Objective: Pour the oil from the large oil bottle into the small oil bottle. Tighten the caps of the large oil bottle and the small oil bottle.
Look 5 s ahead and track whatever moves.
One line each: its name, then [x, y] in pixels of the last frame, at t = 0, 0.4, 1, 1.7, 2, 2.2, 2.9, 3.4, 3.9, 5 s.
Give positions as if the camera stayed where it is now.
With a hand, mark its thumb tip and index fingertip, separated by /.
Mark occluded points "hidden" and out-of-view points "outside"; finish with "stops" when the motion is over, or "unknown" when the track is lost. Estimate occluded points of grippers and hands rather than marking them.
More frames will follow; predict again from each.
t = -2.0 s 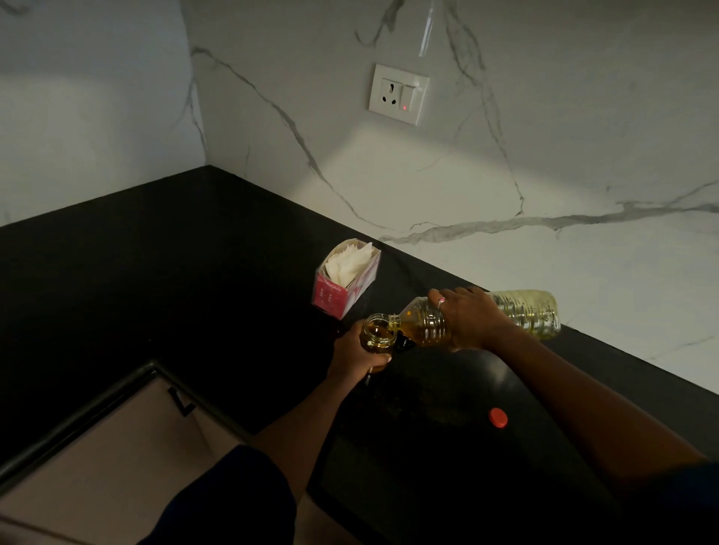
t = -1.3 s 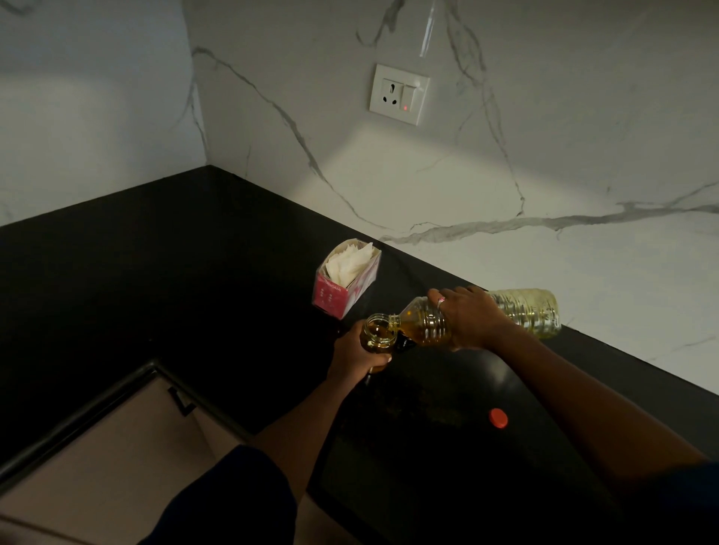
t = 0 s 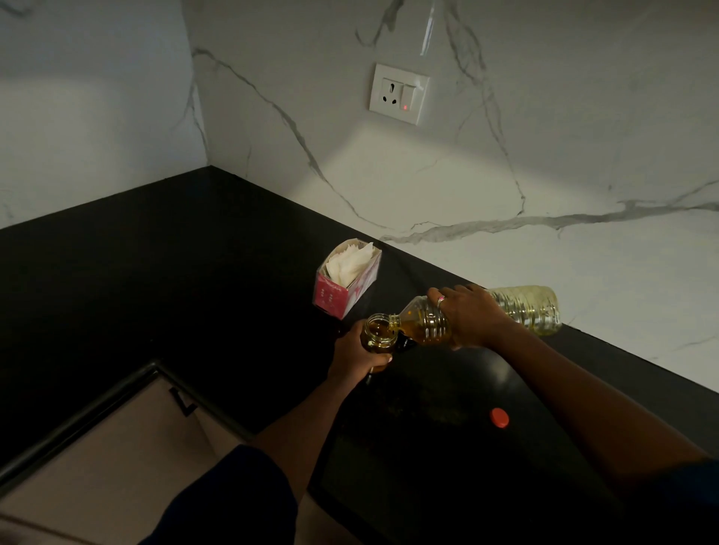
large clear plastic oil bottle: [476, 316] [477, 315] [477, 313] [478, 333] [475, 342] [476, 343] [483, 347] [477, 312] [475, 321] [475, 324]
left hand: [391, 358]/[371, 323] [391, 359]/[371, 323] [392, 359]/[370, 324] [390, 359]/[368, 322] [391, 359]/[369, 323] [391, 360]/[370, 323] [392, 360]/[371, 322] [393, 359]/[371, 323] [394, 359]/[373, 323] [420, 323]/[372, 289]
right hand: [447, 346]/[427, 290] [448, 344]/[426, 289] [448, 343]/[425, 287] [443, 358]/[433, 301] [438, 363]/[435, 309] [438, 365]/[435, 312] [451, 362]/[455, 310] [452, 307]/[496, 282] [452, 317]/[495, 295] [498, 412]/[495, 398]

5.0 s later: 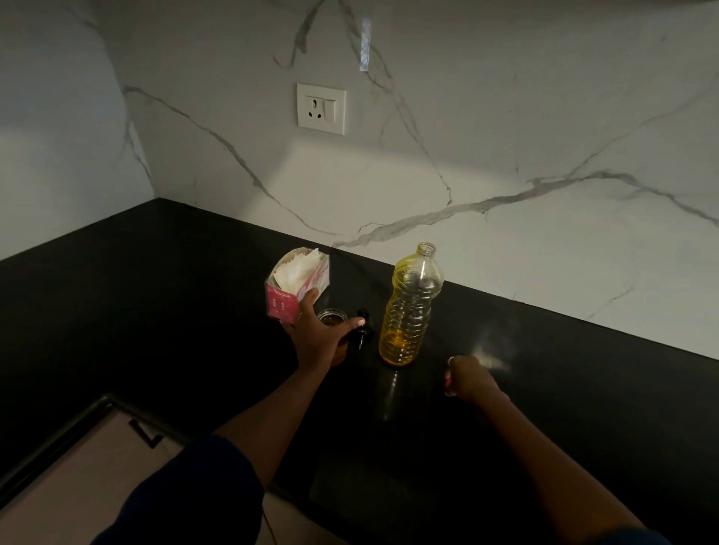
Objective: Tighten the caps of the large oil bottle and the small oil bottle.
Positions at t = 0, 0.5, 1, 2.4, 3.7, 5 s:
large clear plastic oil bottle: [410, 307] [410, 307] [410, 309] [409, 309] [420, 301] [424, 298]
red bottle cap: [448, 380] [454, 243] [424, 243] [426, 247] [419, 249] [441, 240]
left hand: [362, 315]/[315, 291] [414, 287]/[380, 258] [437, 286]/[412, 250] [435, 290]/[411, 253] [447, 282]/[420, 246] [452, 280]/[431, 246]
right hand: [448, 387]/[446, 375] [446, 248]/[447, 234] [429, 246]/[415, 232] [414, 234]/[435, 231] [430, 236]/[456, 233] [448, 240]/[441, 232]

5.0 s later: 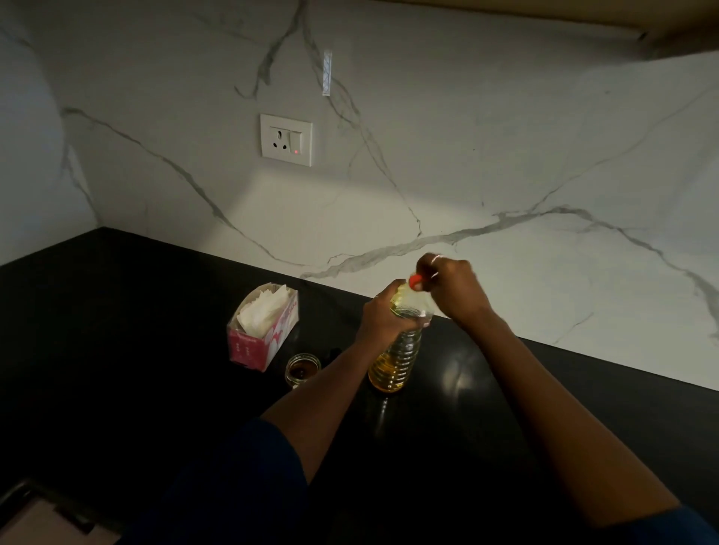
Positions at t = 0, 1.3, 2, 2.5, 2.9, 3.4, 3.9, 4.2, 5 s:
black dispenser cap: hidden hidden hidden hidden hidden hidden [335, 361] [334, 361] [309, 339]
left hand: [429, 320]/[406, 283] [427, 319]/[403, 280] [431, 317]/[407, 279] [435, 313]/[408, 275] [437, 323]/[399, 274] [364, 337]/[346, 298] [325, 391]/[290, 342] [324, 397]/[300, 359] [320, 397]/[302, 362]
right hand: [424, 280]/[417, 272] [415, 286]/[413, 271] [427, 278]/[422, 267] [426, 273]/[421, 262] [419, 255]/[436, 250] [373, 281]/[364, 277] [333, 374]/[341, 339] [325, 382]/[331, 343] [303, 352]/[298, 326]

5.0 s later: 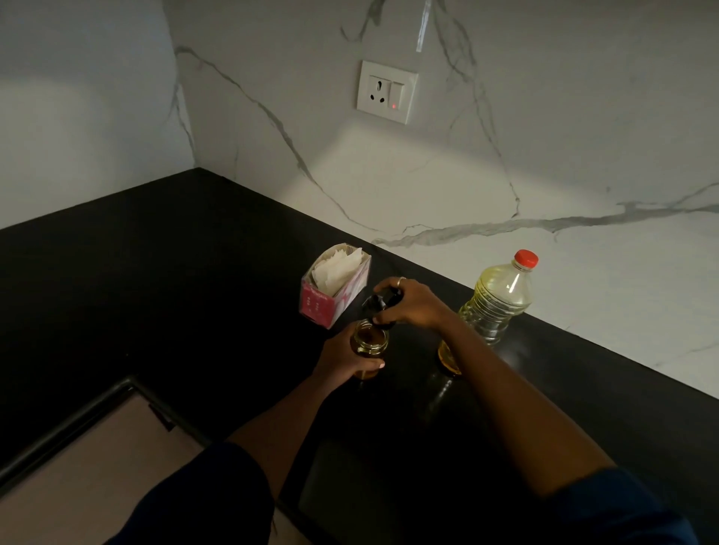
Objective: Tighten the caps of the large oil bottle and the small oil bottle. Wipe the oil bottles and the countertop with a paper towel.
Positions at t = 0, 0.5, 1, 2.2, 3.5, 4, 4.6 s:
black dispenser cap: [382, 307] [369, 331] [368, 334] [374, 331] stops
left hand: [382, 365]/[368, 328] [381, 367]/[368, 327] [385, 365]/[367, 325] [382, 359]/[370, 329] [388, 354]/[359, 309] [384, 343]/[372, 311] [386, 344]/[375, 316]
right hand: [375, 319]/[372, 292] [370, 347]/[359, 316] [358, 346]/[356, 321] [351, 353]/[378, 312] [380, 276]/[377, 278] [336, 265]/[332, 254] [359, 232]/[346, 229]

